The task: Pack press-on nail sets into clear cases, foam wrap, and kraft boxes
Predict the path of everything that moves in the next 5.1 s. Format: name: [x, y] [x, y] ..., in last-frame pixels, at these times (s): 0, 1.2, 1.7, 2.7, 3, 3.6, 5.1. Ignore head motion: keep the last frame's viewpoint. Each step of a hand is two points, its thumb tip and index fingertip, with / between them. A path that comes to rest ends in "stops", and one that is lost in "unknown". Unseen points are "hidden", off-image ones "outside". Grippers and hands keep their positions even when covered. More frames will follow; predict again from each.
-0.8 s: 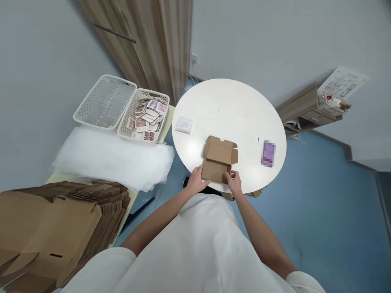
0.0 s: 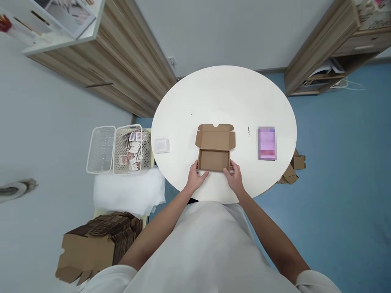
brown kraft box: [215, 151] [215, 149] [215, 149] [215, 149] [215, 149] [211, 158] [212, 170]
white foam-wrapped packet: [162, 146] [162, 146] [175, 154] [213, 160] [211, 163] [211, 163] hidden
left hand: [207, 171]/[197, 159] [159, 150]/[159, 145] [170, 159]/[169, 154] [209, 171]/[210, 164] [193, 144]/[191, 142] [187, 147]/[198, 150] [200, 182]/[196, 169]
right hand: [225, 169]/[230, 160] [167, 148]/[169, 145] [180, 159]/[182, 155] [218, 168]/[217, 163] [242, 143]/[237, 144] [235, 145]/[223, 146] [224, 185]/[226, 171]

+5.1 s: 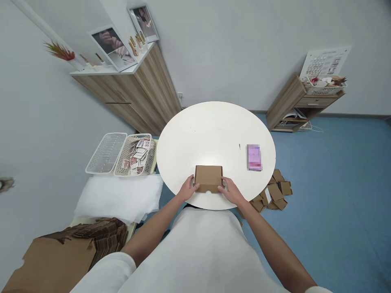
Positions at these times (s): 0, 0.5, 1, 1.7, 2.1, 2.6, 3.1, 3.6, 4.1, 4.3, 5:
brown kraft box: [208, 177] [210, 177] [210, 172] [211, 172] [210, 172] [211, 173] [210, 175] [210, 181] [210, 182] [211, 181] [286, 207]
left hand: [198, 186]/[195, 175] [197, 179]/[197, 174] [199, 172]/[197, 173] [197, 168]/[199, 167] [197, 166]/[199, 172] [198, 170]/[195, 165] [198, 176]/[198, 172] [199, 184]/[196, 178] [200, 183]/[199, 174] [201, 182]/[199, 173] [281, 207]/[276, 190]
right hand: [219, 188]/[221, 177] [223, 182]/[224, 171] [223, 166]/[227, 175] [223, 166]/[223, 172] [224, 165]/[223, 171] [224, 171]/[223, 167] [223, 176]/[222, 168] [218, 189]/[224, 182] [220, 189]/[225, 181] [221, 189]/[225, 181] [300, 217]/[304, 218]

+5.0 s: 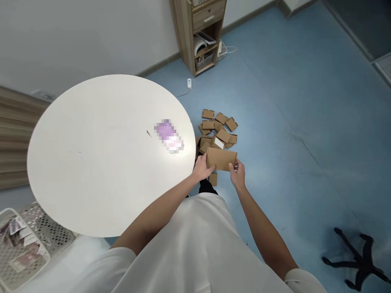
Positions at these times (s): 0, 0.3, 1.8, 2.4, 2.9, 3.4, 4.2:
left hand: [214, 167]/[207, 153] [215, 167]/[209, 154] [95, 284]/[95, 272] outside outside outside outside
right hand: [231, 165]/[235, 159] [227, 164]/[233, 156] [94, 248]/[86, 239] [37, 276]/[40, 265] [2, 244]/outside [2, 238]/outside outside

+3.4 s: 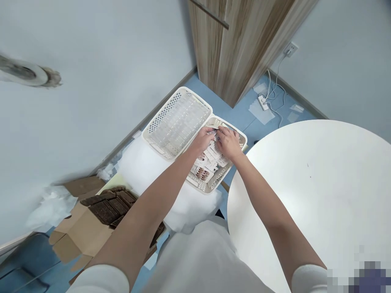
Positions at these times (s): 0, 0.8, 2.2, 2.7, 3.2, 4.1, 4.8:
card of purple press-on nails: hidden [209, 149] outside [296, 292] [266, 239] [258, 222] [247, 193]
left hand: [213, 137]/[213, 130] [206, 154]/[200, 142] outside/[261, 292] outside/[294, 273] [259, 247]/[264, 232] [243, 234]/[252, 225] [235, 207]/[240, 194]
right hand: [219, 141]/[216, 132] [215, 160]/[212, 150] outside outside [265, 250]/[276, 234] [250, 241]/[256, 227] [238, 213]/[246, 199]

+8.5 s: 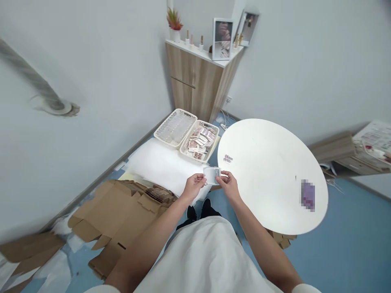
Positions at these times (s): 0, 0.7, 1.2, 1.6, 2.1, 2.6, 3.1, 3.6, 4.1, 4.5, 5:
clear hinged plastic case: [211, 175] [264, 197] [274, 198] [274, 197] [277, 199] [279, 197] [272, 193] [265, 192] [261, 190] [260, 190] [262, 183]
left hand: [207, 179]/[206, 177] [270, 202]/[267, 196] [282, 196]/[276, 194] [281, 193]/[273, 185] [286, 207]/[279, 187] [287, 206]/[282, 188] [279, 205]/[272, 188] [270, 202]/[262, 188] [262, 202]/[260, 187] [259, 202]/[257, 191] [262, 196]/[260, 185]
right hand: [218, 178]/[220, 174] [270, 202]/[270, 198] [289, 201]/[284, 200] [289, 211]/[288, 199] [291, 211]/[291, 201] [296, 207]/[296, 200] [293, 184]/[284, 188] [281, 202]/[277, 196] [273, 200]/[270, 195] [272, 204]/[269, 198] [272, 197]/[271, 190]

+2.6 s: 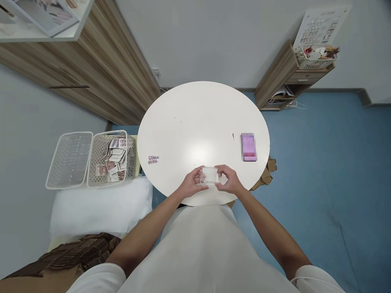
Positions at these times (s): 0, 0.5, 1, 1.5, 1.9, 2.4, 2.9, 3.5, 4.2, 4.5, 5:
card of purple press-on nails: [153, 160] [153, 160] [153, 160] [153, 160] [153, 160] [153, 160] [153, 160] [154, 160] [153, 161] [158, 161] [192, 170]
clear hinged plastic case: [210, 175] [208, 171] [206, 170] [206, 168] [206, 167] [205, 160] stops
left hand: [209, 188]/[206, 167] [207, 187]/[202, 169] [206, 183]/[200, 169] [205, 182]/[200, 168] [202, 184]/[199, 174] [202, 177]/[199, 166] [176, 178]/[174, 170] [152, 167]/[151, 154] [151, 168]/[151, 155] [155, 169]/[153, 155] [188, 178]/[189, 163]
right hand: [216, 185]/[217, 176] [215, 157]/[212, 162] [213, 179]/[213, 171] [210, 178]/[212, 170] [212, 181]/[212, 173] [211, 174]/[211, 165] [202, 172]/[202, 165] [160, 165]/[161, 155] [161, 165]/[160, 155] [164, 168]/[164, 154] [198, 177]/[197, 163]

